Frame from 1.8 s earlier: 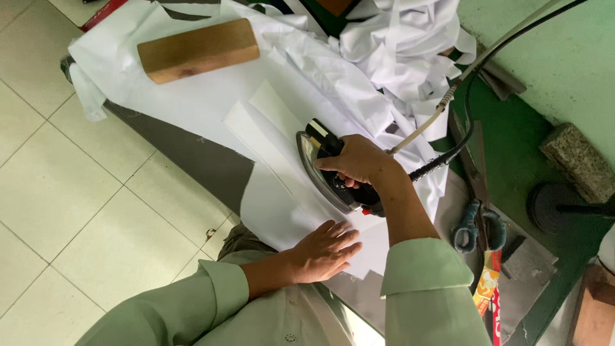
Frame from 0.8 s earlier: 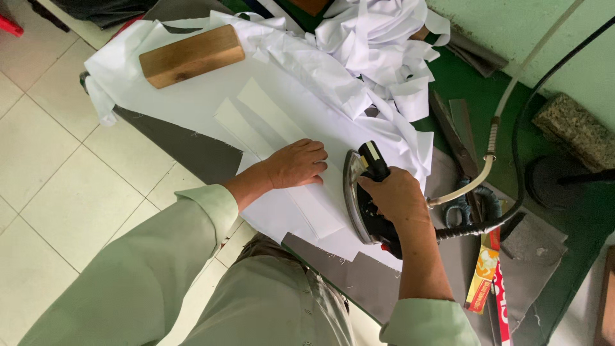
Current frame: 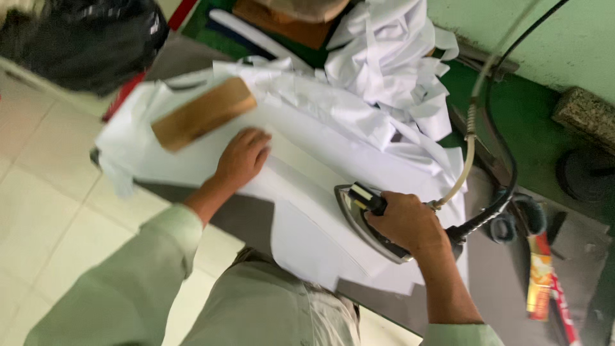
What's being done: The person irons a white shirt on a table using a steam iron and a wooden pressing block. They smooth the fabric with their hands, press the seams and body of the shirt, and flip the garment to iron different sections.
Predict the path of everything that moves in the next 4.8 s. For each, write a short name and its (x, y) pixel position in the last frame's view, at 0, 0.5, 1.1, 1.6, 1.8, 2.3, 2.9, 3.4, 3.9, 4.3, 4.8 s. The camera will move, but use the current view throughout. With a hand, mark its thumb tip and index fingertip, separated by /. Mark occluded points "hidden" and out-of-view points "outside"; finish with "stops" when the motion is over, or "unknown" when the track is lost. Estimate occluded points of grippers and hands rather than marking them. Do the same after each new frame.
black and steel steam iron: (384, 223) (297, 154) (272, 140) (340, 189) (367, 211) (417, 258) (444, 275) (456, 299) (385, 202) (339, 168) (282, 135)
wooden pressing block: (204, 113) (204, 113) (207, 107) (250, 139) (276, 147) (344, 197) (367, 219) (383, 185) (248, 118) (211, 88) (208, 86)
left hand: (269, 148)/(270, 138) (246, 150)/(249, 136) (220, 125)/(215, 89) (255, 159)/(274, 133) (282, 169)/(305, 150) (343, 226)/(375, 210) (361, 247)/(397, 238) (389, 209)/(417, 189) (261, 135)/(271, 104) (229, 101)/(231, 71) (249, 166)/(238, 134)
right hand: (367, 219)/(379, 200) (278, 145)/(293, 144) (257, 130)/(270, 127) (332, 170)/(344, 175) (364, 194)/(371, 198) (421, 240)/(431, 248) (453, 256)/(468, 263) (466, 282)/(474, 299) (372, 193)/(381, 190) (322, 163)/(332, 153) (264, 123)/(279, 120)

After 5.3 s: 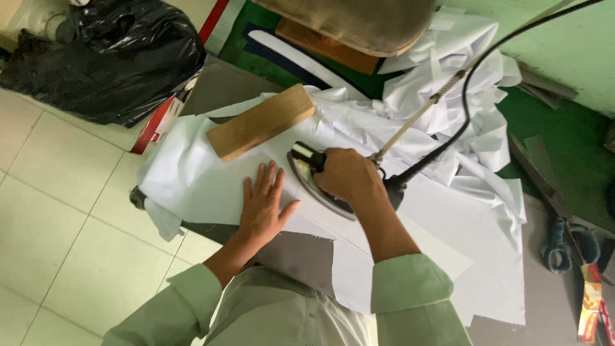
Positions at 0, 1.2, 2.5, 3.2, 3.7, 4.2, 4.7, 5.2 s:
black and steel steam iron: (336, 183) (369, 191) (410, 222) (476, 271) (482, 289) (511, 318) outside outside
wooden pressing block: (260, 122) (260, 122) (260, 122) (260, 119) (356, 202) (426, 238) (463, 260) (429, 244)
left hand: (298, 201)/(281, 170) (304, 180)/(300, 158) (329, 203)/(327, 167) (281, 132)/(278, 90) (357, 227)/(382, 209) (424, 270)/(459, 252) (460, 286)/(496, 270) (431, 274)/(456, 255)
right hand: (318, 175)/(330, 166) (353, 185)/(364, 181) (403, 211)/(409, 208) (487, 262)/(484, 270) (491, 274)/(497, 279) (511, 285)/(512, 302) (532, 319)/(536, 337) (542, 322)/(549, 343)

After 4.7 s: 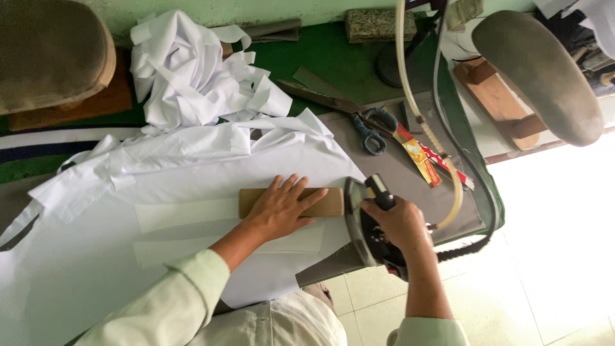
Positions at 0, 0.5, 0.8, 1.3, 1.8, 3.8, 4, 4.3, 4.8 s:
black and steel steam iron: (377, 226) (383, 224) (334, 218) (344, 195) (353, 206) (427, 167) (409, 162) (415, 165) (424, 172)
wooden pressing block: (291, 203) (261, 210) (201, 203) (152, 216) (231, 222) (243, 208) (158, 226) (77, 249) outside
white shirt fabric with collar strips: (173, 216) (173, 216) (173, 216) (173, 216) (173, 216) (173, 216) (173, 216) (173, 216) (191, 214)
left hand: (313, 221)/(326, 189) (285, 230)/(293, 201) (230, 212)/(233, 180) (181, 220)/(178, 186) (258, 238)/(265, 207) (265, 218)/(265, 185) (186, 221)/(171, 189) (103, 233)/(69, 212) (13, 204)/outside
right hand: (359, 207)/(379, 216) (368, 204)/(387, 214) (314, 212)/(332, 207) (326, 181)/(344, 180) (331, 184)/(349, 194) (430, 146)/(443, 150) (366, 177)/(383, 166) (297, 236)/(313, 211) (333, 258)/(335, 258)

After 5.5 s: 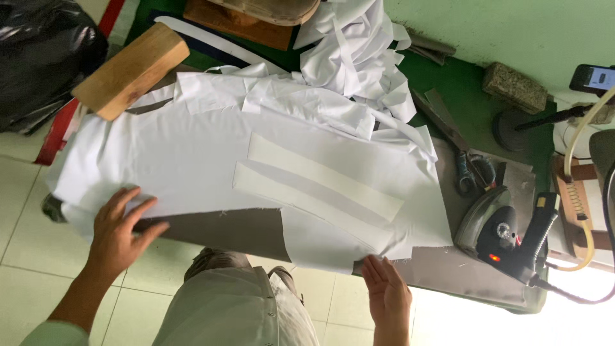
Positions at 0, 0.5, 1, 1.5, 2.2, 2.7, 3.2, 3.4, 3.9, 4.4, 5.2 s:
black and steel steam iron: (505, 235) (505, 235) (505, 235) (505, 235) (505, 235) (505, 235) (508, 239) (494, 234) (367, 257) (267, 210) (233, 209)
white shirt fabric with collar strips: (259, 168) (270, 183) (260, 207) (263, 195) (253, 186) (266, 185) (273, 200) (254, 190) stops
left hand: (165, 223)/(152, 199) (143, 216)/(136, 217) (146, 228)/(147, 217) (196, 140)/(198, 117) (232, 138)/(235, 115) (252, 186)/(241, 164) (365, 265)/(362, 228) (295, 224)/(279, 194) (273, 219)/(259, 202) (192, 180)/(174, 160) (221, 237)/(195, 218)
right hand: (382, 259)/(380, 257) (329, 264)/(331, 280) (386, 283)/(375, 292) (379, 222)/(410, 217) (402, 199)/(420, 193) (422, 269)/(427, 260) (533, 209)/(531, 219) (525, 206)/(508, 222) (347, 264)/(364, 261) (224, 219)/(258, 212) (176, 216)/(216, 212)

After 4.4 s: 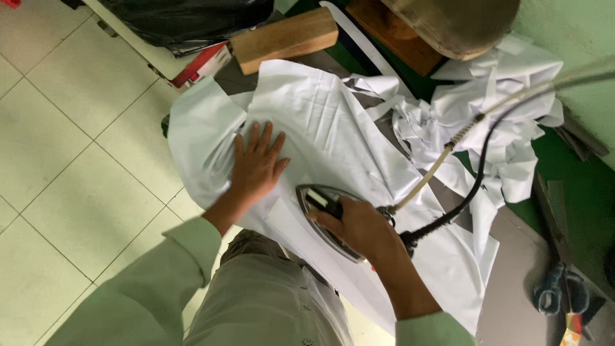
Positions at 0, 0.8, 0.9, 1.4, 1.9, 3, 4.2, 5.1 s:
black and steel steam iron: (344, 223) (317, 207) (317, 196) (324, 195) (314, 202) (320, 207) (436, 305) (417, 307)
left hand: (287, 160)/(282, 135) (286, 222)/(273, 194) (287, 218)/(281, 196) (291, 204)/(289, 197) (266, 192)/(264, 183) (282, 186)/(274, 155) (342, 229)/(352, 212) (335, 229)/(341, 204)
right hand: (310, 214)/(337, 221) (274, 190)/(304, 203) (282, 177)/(311, 192) (293, 168)/(322, 186) (279, 178)/(307, 194) (288, 171)/(312, 189) (443, 277)/(443, 304) (396, 314)/(408, 316)

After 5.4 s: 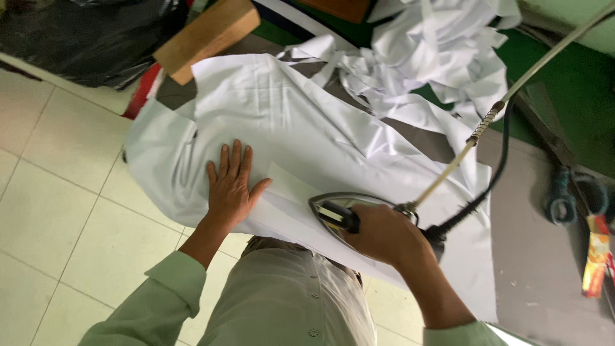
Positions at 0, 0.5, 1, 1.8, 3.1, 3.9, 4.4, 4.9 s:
black and steel steam iron: (367, 225) (295, 182) (272, 163) (283, 194) (274, 191) (317, 212) (367, 217) (381, 211)
wooden pressing block: (207, 37) (207, 37) (207, 37) (207, 37) (207, 37) hidden hidden (286, 162)
left hand: (269, 180)/(250, 148) (245, 167)/(234, 142) (236, 165)/(223, 143) (227, 165)/(220, 145) (232, 188)/(229, 174) unknown
right hand: (344, 236)/(355, 231) (271, 181)/(280, 179) (248, 156)/(265, 149) (256, 190)/(272, 187) (242, 185)/(263, 184) (310, 211)/(306, 206) (350, 200)/(345, 189) (370, 203)/(364, 195)

